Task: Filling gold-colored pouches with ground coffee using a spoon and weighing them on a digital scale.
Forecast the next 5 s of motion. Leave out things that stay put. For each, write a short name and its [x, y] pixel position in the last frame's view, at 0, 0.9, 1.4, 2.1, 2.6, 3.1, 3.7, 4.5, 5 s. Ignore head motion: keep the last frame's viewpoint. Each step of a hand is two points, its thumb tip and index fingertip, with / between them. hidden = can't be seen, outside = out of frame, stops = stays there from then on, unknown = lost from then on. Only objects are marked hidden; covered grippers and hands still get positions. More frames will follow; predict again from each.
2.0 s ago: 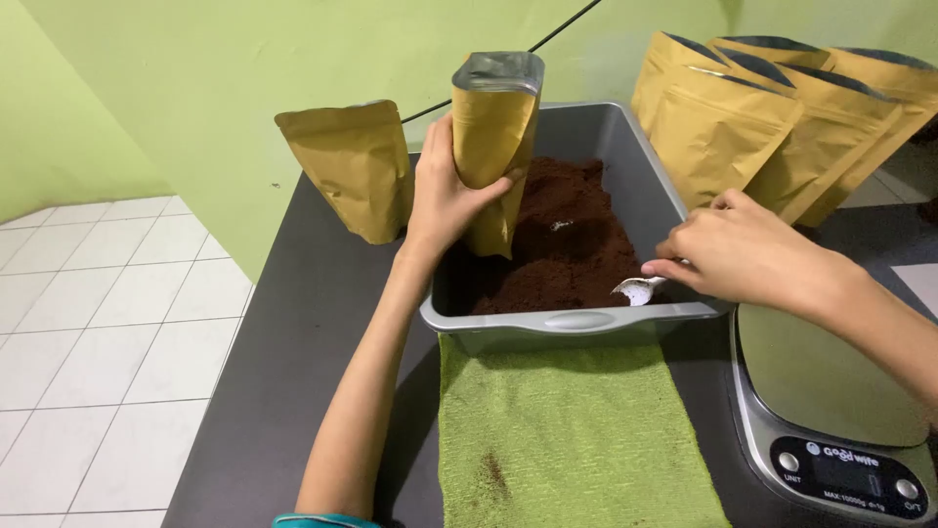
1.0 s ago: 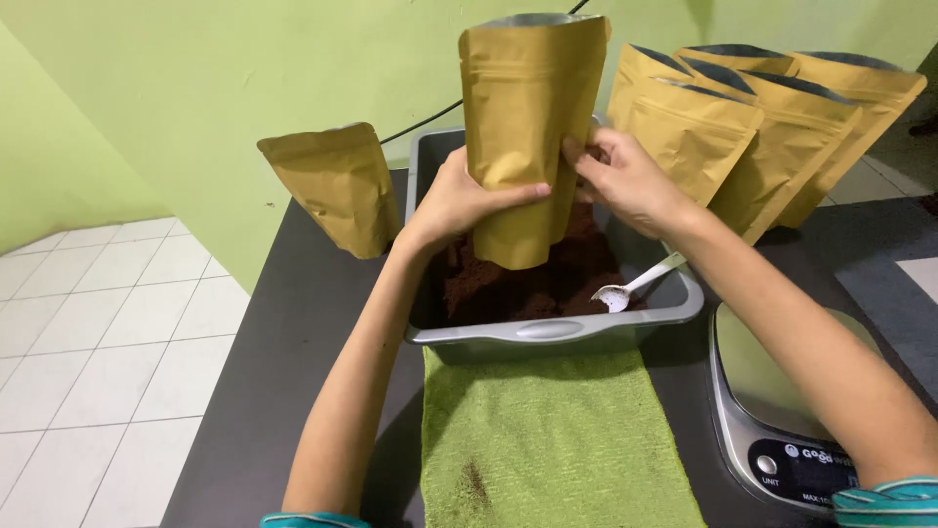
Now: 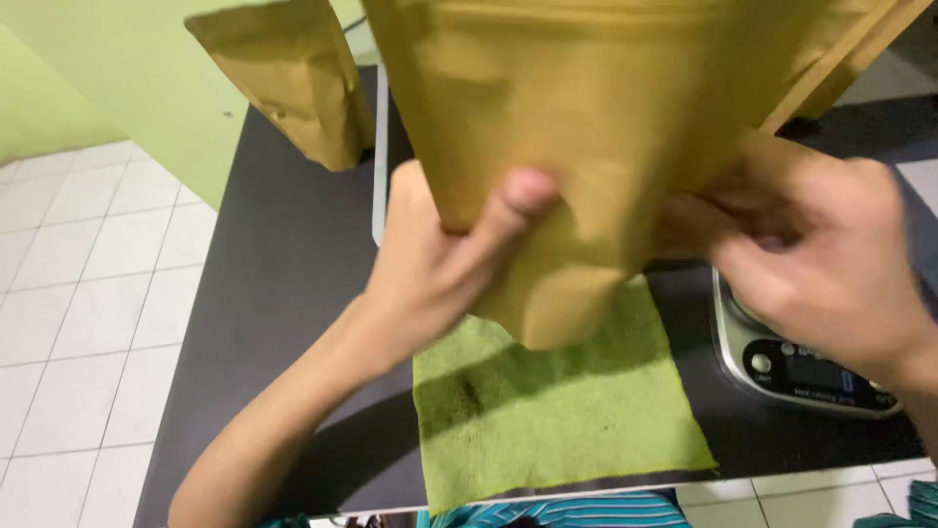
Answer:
open gold stand-up pouch: [572, 139] [600, 312] [576, 327] [928, 187] [928, 198] [928, 198] outside outside [453, 6]
left hand: [534, 191]/[528, 203] [523, 348]/[521, 275] [521, 369]/[514, 348] [816, 207]/[822, 212] [695, 289]/[690, 294] [685, 293]/[661, 300] [734, 291]/[730, 289] [587, 144]/outside [489, 102]/[426, 41]
right hand: [669, 218]/[659, 183] [645, 353]/[647, 329] [634, 363]/[618, 341] outside outside outside [936, 282]/[924, 242] [574, 66]/[605, 125] [589, 143]/[609, 125]

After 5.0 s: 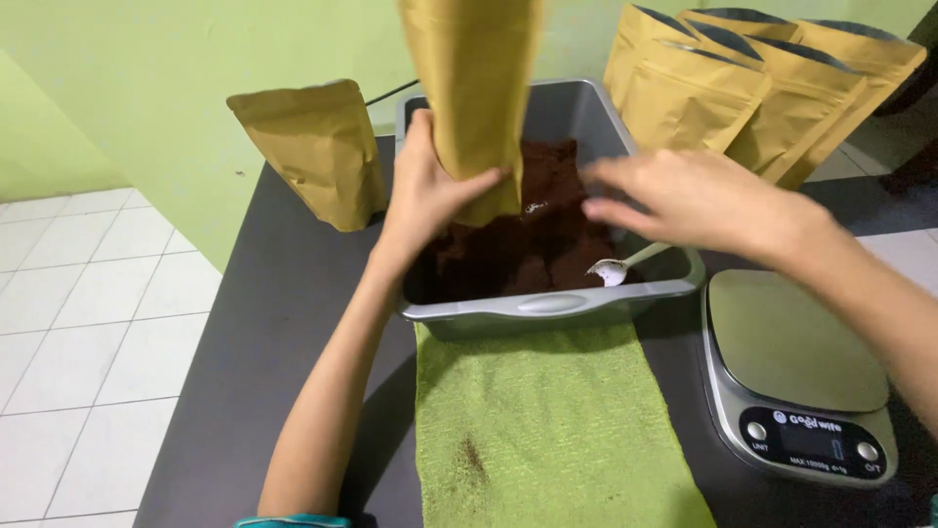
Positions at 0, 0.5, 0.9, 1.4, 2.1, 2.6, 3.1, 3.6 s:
open gold stand-up pouch: [475, 95] [442, 84] [456, 82] [453, 82] [474, 100] [499, 117] [506, 117] [474, 101]
white plastic spoon: [627, 263] [563, 196] [519, 200] [491, 222] [610, 156] [675, 19] [559, 44] [618, 40]
left hand: [503, 173]/[450, 121] [475, 155]/[422, 117] [482, 164]/[424, 123] [479, 164]/[423, 124] [481, 186]/[438, 139] [483, 205]/[449, 156] [485, 207]/[451, 161] [484, 185]/[439, 142]
right hand: [591, 212]/[607, 196] [595, 186]/[597, 189] [529, 192]/[512, 187] [491, 230]/[496, 235] [629, 137]/[628, 154] [693, 15]/[693, 30] [573, 24]/[566, 32] [669, 68]/[656, 70]

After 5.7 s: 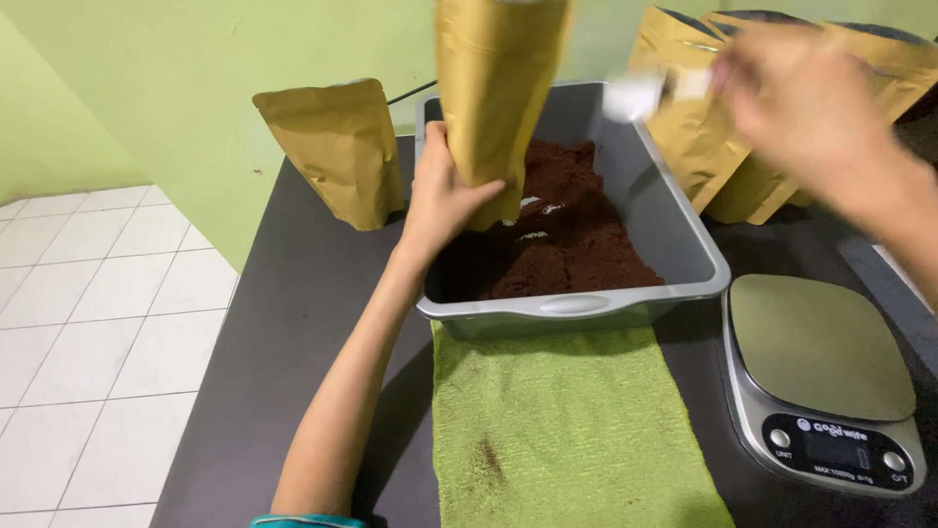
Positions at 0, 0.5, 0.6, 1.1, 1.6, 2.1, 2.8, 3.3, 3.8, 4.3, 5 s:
open gold stand-up pouch: [494, 100] [585, 128] [633, 151] [615, 349] [598, 342] [803, 329] [932, 266] [925, 265] [925, 265] [925, 265] [719, 105]
white plastic spoon: [663, 91] [635, 279] stops
left hand: [504, 182]/[460, 138] [640, 229]/[550, 143] [690, 310]/[579, 209] [623, 444]/[563, 308] [589, 446]/[552, 329] [693, 373]/[697, 354] [829, 305]/[838, 256] [527, 198]/[509, 222] [537, 223]/[533, 228] [595, 186]/[589, 177] [618, 248]/[587, 113]
right hand: [711, 126]/[710, 125] [652, 227]/[670, 205] [688, 257]/[689, 261] [660, 420]/[641, 396] [676, 408]/[663, 374] [828, 394]/[828, 394] outside outside outside outside [756, 172]/[758, 214]

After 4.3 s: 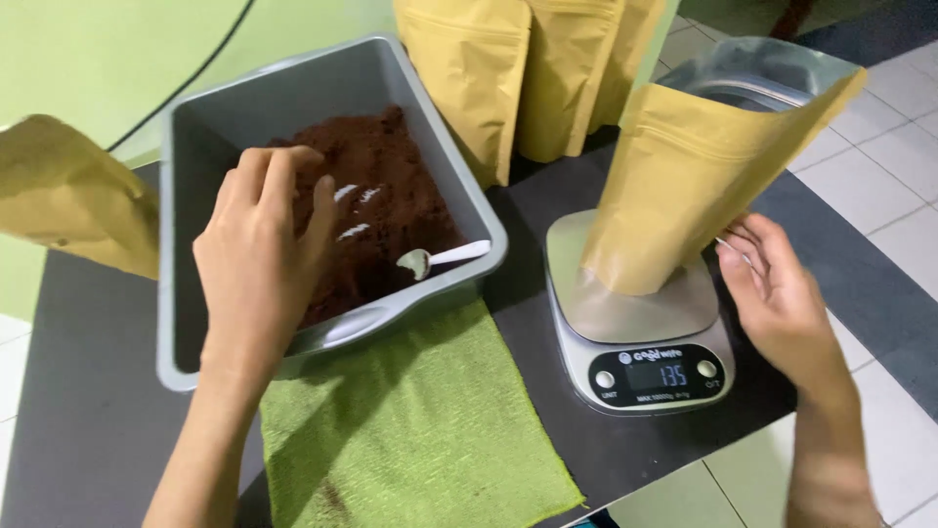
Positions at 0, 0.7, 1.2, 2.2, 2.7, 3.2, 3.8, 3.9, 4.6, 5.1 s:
open gold stand-up pouch: [698, 169] [414, 57] [246, 151] [309, 194] [303, 197] [305, 193] [245, 165] [252, 160] [317, 209] [311, 184]
white plastic spoon: [441, 258] [441, 258] [441, 258] [335, 131] [341, 115] [346, 99] [384, 79] [377, 138] [352, 124] [333, 114]
left hand: [324, 184]/[311, 175] [309, 273]/[206, 120] [280, 253]/[213, 152] [301, 282]/[269, 169] [301, 279]/[273, 170] [293, 277]/[264, 172] [265, 242]/[206, 158] [265, 242]/[208, 159] [298, 289]/[274, 177] [293, 276]/[260, 175]
right hand: [728, 252]/[727, 216] [475, 127]/[495, 173] [309, 222]/[343, 232] [336, 129]/[329, 120] [312, 158]/[280, 166] [372, 69]/[371, 75] [447, 54]/[430, 41] [452, 90]/[429, 101] [362, 151]/[350, 169] [374, 79]/[370, 77]

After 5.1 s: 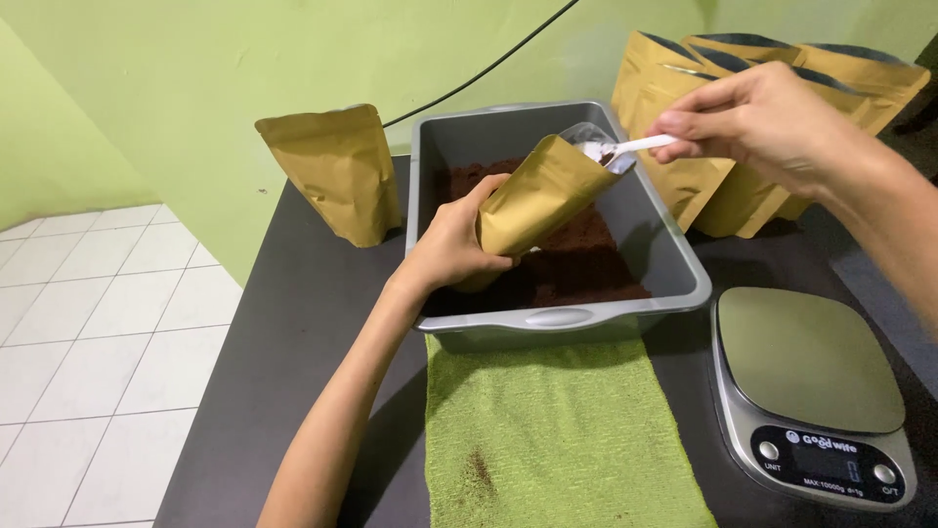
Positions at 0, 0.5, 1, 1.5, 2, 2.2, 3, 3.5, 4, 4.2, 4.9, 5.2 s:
open gold stand-up pouch: [542, 198] [505, 172] [482, 134] [632, 232] [566, 378] [584, 362] [927, 278] [893, 273] [893, 273] [893, 273] [905, 278] [898, 255]
white plastic spoon: [624, 147] [681, 140] [641, 285] [654, 285] [667, 285] stops
left hand: [509, 266]/[516, 181] [502, 233]/[478, 158] [512, 205]/[463, 142] [629, 395]/[579, 287] [511, 408]/[514, 402] [520, 403]/[520, 396] [761, 323]/[788, 321] [624, 302]/[639, 289] [523, 263]/[506, 255] [522, 268]/[507, 269] [562, 224]/[544, 222] [582, 223]/[578, 214]
right hand: [666, 128]/[653, 127] [753, 131]/[738, 130] [699, 287]/[649, 250] [692, 377]/[673, 348] [628, 426]/[607, 405] [647, 413]/[635, 387] [935, 352]/[928, 363] outside outside outside [917, 356]/[922, 335] outside/[923, 326]

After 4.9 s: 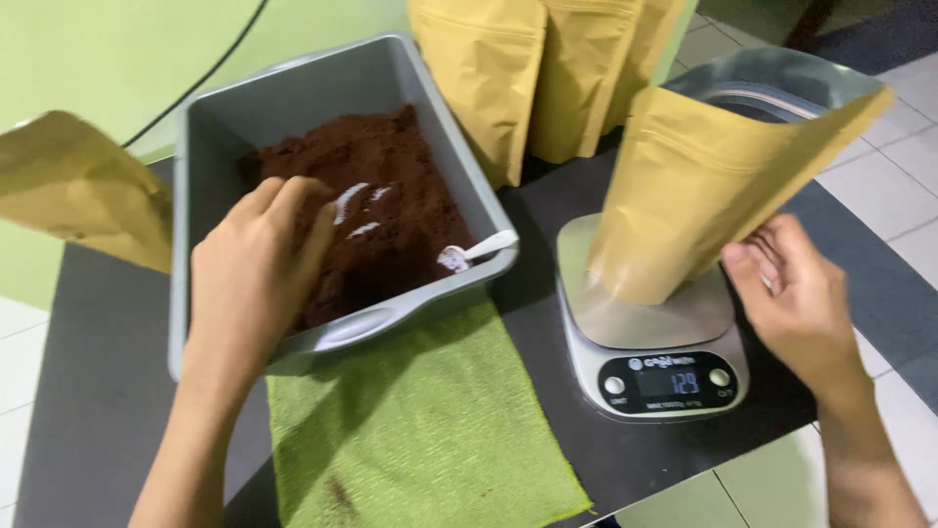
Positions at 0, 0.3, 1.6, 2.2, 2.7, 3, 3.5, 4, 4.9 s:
open gold stand-up pouch: [706, 179] [697, 156] [115, 135] [127, 143] [148, 137] [179, 131] [265, 161] [172, 133] [139, 127]
white plastic spoon: [476, 251] [476, 251] [363, 195] [349, 202] [354, 202] [375, 98] outside outside [372, 154]
left hand: [334, 211]/[315, 213] [306, 224]/[307, 210] [196, 184]/[23, 148] [191, 187]/[69, 145] [224, 184]/[94, 139] [242, 202]/[148, 149] [290, 245]/[231, 164] [236, 199]/[139, 153] [208, 189]/[115, 148]
right hand: [733, 253]/[738, 228] [750, 194]/[737, 219] [396, 182]/[407, 179] [379, 189]/[379, 197] [383, 187]/[383, 182] [422, 87]/[421, 91] outside outside [402, 143]/[408, 142]

